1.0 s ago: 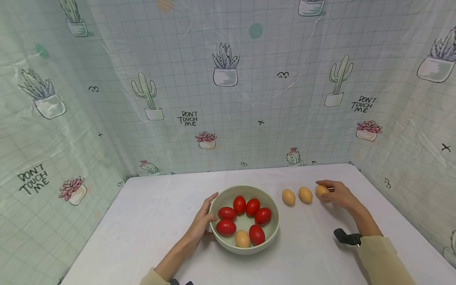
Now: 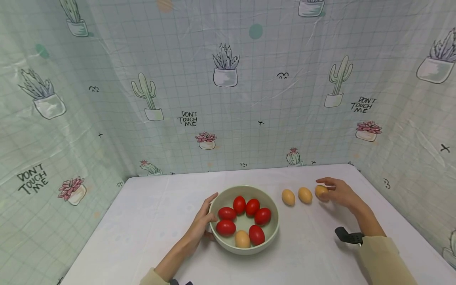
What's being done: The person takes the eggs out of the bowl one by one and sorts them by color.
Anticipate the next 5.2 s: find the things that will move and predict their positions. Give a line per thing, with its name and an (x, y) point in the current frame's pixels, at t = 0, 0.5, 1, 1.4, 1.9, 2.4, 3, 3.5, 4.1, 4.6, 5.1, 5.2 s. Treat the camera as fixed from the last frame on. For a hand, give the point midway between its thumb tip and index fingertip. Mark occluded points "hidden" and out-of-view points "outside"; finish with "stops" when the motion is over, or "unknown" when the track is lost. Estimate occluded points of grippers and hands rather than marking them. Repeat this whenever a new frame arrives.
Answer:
yellow egg: (242, 240) (242, 240) (242, 240) (242, 240) (242, 240) (242, 240) (242, 240) (242, 239) (242, 238) (243, 228) (247, 219) (247, 218)
right hand: (318, 190) (315, 185) (304, 179) (289, 185) (265, 198) (242, 219) (236, 234) (239, 242) (238, 241) (239, 232) (241, 225) (241, 223)

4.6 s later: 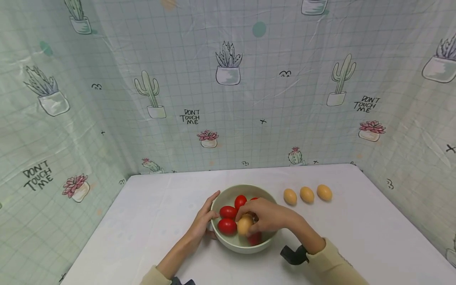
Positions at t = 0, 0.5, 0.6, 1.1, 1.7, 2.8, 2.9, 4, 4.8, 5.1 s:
yellow egg: (245, 226) (248, 218) (249, 216) (258, 206) (273, 194) (294, 186) (295, 186) (313, 178) (329, 177) (337, 179)
right hand: (241, 231) (243, 223) (243, 221) (253, 210) (268, 197) (289, 187) (290, 186) (307, 178) (325, 175) (334, 175)

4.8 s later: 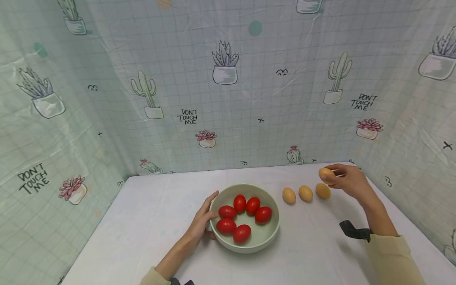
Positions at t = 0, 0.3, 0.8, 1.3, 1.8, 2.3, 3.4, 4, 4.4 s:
yellow egg: (327, 175) (335, 176) (340, 184) (341, 188) (342, 191) (341, 191) (340, 190) (341, 190) (347, 188)
right hand: (323, 173) (332, 172) (339, 181) (343, 185) (343, 188) (343, 189) (343, 189) (344, 189) (343, 183)

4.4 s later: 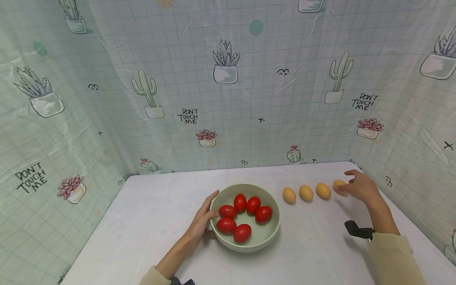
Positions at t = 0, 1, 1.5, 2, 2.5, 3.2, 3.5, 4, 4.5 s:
red egg: (242, 233) (242, 233) (242, 233) (242, 233) (242, 233) (243, 236) (244, 237) (245, 227) (250, 213)
right hand: (343, 182) (299, 176) (278, 186) (253, 203) (239, 226) (238, 239) (238, 239) (239, 230) (244, 215)

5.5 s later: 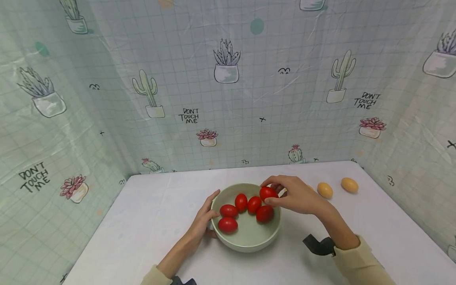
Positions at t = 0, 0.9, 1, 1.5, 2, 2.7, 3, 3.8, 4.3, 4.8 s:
red egg: (269, 195) (296, 197) (297, 200) (296, 209) (296, 217) stops
right hand: (263, 196) (290, 196) (291, 198) (291, 208) (290, 215) (290, 217) (290, 217) (291, 216) (294, 208) (291, 191)

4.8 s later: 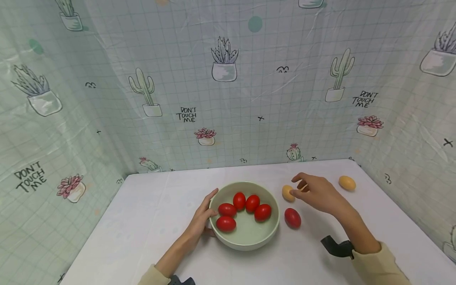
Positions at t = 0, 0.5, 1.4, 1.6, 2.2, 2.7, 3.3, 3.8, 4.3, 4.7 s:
red egg: (226, 224) (226, 224) (226, 224) (226, 224) (226, 225) (227, 229) (229, 231) (233, 230) (237, 223) (242, 214)
right hand: (289, 190) (260, 198) (227, 220) (225, 223) (225, 226) (224, 228) (224, 234) (225, 233) (231, 224) (237, 216)

